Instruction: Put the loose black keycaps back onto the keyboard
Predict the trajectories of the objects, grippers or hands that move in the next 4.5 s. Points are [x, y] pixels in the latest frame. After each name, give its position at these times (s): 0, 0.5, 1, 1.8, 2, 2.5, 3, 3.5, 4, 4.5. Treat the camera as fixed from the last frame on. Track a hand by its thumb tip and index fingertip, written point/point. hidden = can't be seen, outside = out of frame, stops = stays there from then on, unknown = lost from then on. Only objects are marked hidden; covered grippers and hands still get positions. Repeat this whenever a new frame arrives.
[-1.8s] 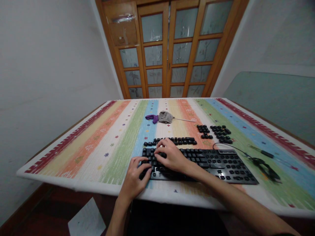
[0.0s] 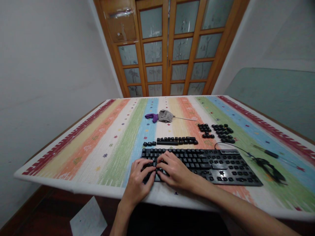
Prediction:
black keycap: [158, 139] [158, 139] [158, 139] [158, 139] [158, 139] [158, 138] [160, 163] [161, 169] stops
right hand: [158, 171]/[157, 171] [158, 171]/[157, 173] [159, 170]/[158, 174] [160, 147]/[160, 149] [159, 139]/[159, 140] [157, 138]/[157, 139] [163, 166]/[161, 163] [163, 172]/[162, 173] [165, 171]/[160, 172] [164, 174]/[162, 176]

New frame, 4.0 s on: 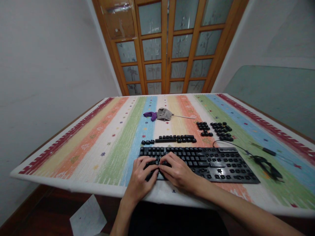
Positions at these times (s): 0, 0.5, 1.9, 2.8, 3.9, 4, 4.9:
black keycap: [160, 137] [160, 137] [161, 137] [160, 134] [163, 168] stops
right hand: [163, 169]/[158, 170] [162, 172]/[160, 174] [159, 139]/[159, 138] [161, 135]/[160, 135] [167, 171]/[164, 172] [167, 172]/[164, 173] [165, 174]/[165, 174]

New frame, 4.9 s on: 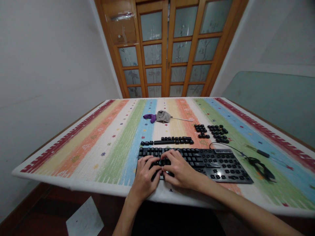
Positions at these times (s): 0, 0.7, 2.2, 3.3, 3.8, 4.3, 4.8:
black keycap: [162, 139] [163, 137] [166, 165] [166, 166] [166, 167] [167, 167] hidden
right hand: [163, 173]/[162, 174] [162, 138]/[162, 139] [169, 169]/[166, 168] [170, 170]/[166, 169] [170, 167]/[166, 169] [169, 168]/[167, 170] [169, 147]/[169, 149]

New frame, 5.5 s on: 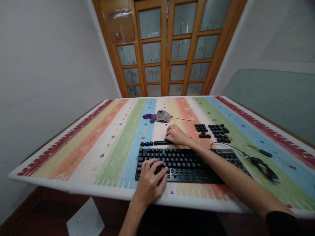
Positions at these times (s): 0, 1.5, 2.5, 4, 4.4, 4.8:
black keycap: [166, 138] [172, 167] [172, 168] hidden hidden hidden
black keycap: [170, 139] [170, 139] [170, 139] [169, 138] [173, 139] [177, 167]
right hand: [165, 137]/[165, 138] [175, 170]/[171, 169] [175, 169]/[174, 170] [169, 138]/[168, 138] [173, 142]/[172, 143] [180, 171]/[176, 169]

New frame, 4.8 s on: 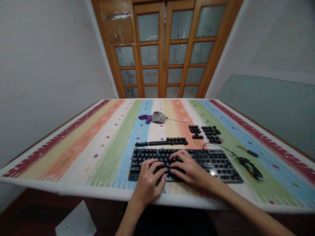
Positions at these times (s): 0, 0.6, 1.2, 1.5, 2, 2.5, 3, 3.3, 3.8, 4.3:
black keycap: [168, 139] [168, 139] [168, 139] [168, 139] [168, 139] [168, 138] [173, 149] [177, 165] stops
left hand: [163, 174]/[168, 171] [164, 173]/[168, 171] [168, 170]/[171, 169] [167, 171]/[171, 170] [167, 174]/[171, 172] [168, 173]/[171, 172] [167, 173]/[171, 171] [168, 173]/[172, 172] [168, 172]/[172, 171] [173, 171]/[176, 169]
right hand: [172, 171]/[169, 169] [172, 170]/[168, 169] [174, 170]/[170, 170] [173, 170]/[170, 172] [171, 141]/[170, 142] [168, 139]/[167, 139] [176, 150]/[175, 150] [179, 170]/[176, 169] [178, 171]/[174, 169] [178, 171]/[174, 169]

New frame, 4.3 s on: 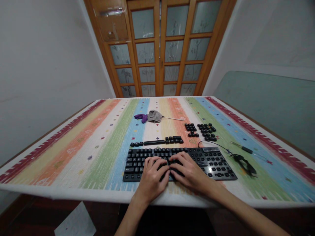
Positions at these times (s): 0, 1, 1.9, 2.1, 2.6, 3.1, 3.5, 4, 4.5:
black keycap: [167, 138] [167, 138] [167, 137] [167, 135] [175, 161] [174, 166] stops
right hand: [172, 170]/[168, 169] [173, 167]/[171, 169] [166, 136]/[166, 138] [167, 134]/[167, 136] [178, 164]/[175, 163] [177, 169]/[174, 167] stops

